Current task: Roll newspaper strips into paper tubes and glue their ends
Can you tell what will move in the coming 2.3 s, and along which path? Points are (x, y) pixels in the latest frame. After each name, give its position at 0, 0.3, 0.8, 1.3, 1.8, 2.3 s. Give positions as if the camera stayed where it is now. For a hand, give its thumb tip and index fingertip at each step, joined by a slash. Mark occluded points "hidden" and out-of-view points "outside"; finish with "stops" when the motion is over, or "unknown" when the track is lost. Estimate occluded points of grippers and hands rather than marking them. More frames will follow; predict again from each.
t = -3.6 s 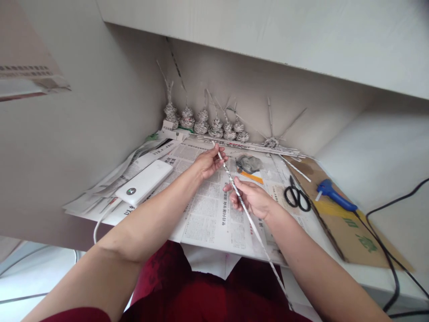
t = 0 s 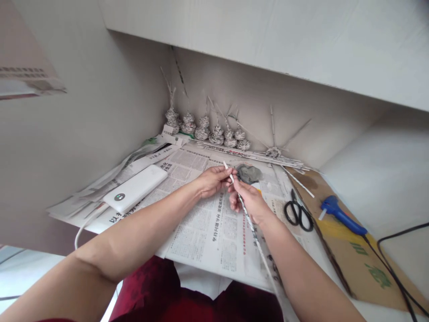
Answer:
left hand: (234, 170)/(236, 173) (234, 171)/(237, 175) (233, 171)/(237, 173) (232, 170)/(235, 173) (231, 169)/(235, 173) (214, 155)/(218, 158)
right hand: (235, 182)/(232, 192) (235, 182)/(234, 194) (237, 181)/(235, 193) (233, 183)/(231, 195) (235, 182)/(232, 194) (236, 201)/(232, 205)

